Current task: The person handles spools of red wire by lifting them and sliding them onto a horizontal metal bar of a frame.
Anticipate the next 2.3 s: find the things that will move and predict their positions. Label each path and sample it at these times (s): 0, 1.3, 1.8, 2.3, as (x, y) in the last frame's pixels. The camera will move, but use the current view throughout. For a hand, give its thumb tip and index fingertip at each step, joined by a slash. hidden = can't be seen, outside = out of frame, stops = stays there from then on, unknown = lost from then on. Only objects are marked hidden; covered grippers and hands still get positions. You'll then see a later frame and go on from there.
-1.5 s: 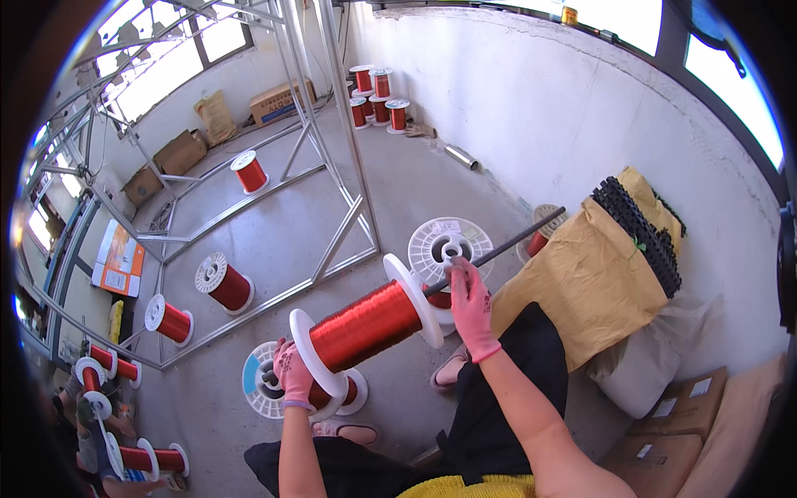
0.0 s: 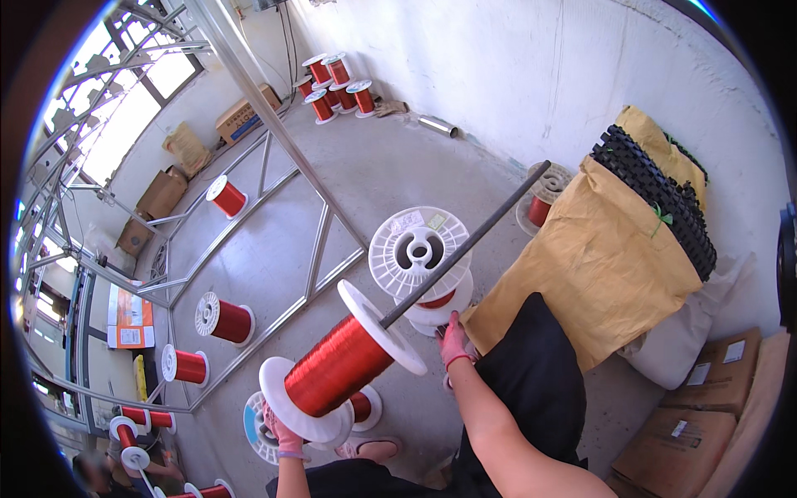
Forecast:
red wire spool with white flanges: (339, 365) (347, 371) (357, 354) (350, 350)
long dark metal rod: (466, 245) (475, 274) (485, 245) (461, 230)
left hand: (291, 401)/(280, 392) (270, 405)/(273, 395) (299, 390)/(294, 382) (303, 391)/(300, 384)
right hand: (453, 309)/(450, 310) (454, 304)/(471, 311) (497, 228)/(492, 223) (467, 217)/(466, 224)

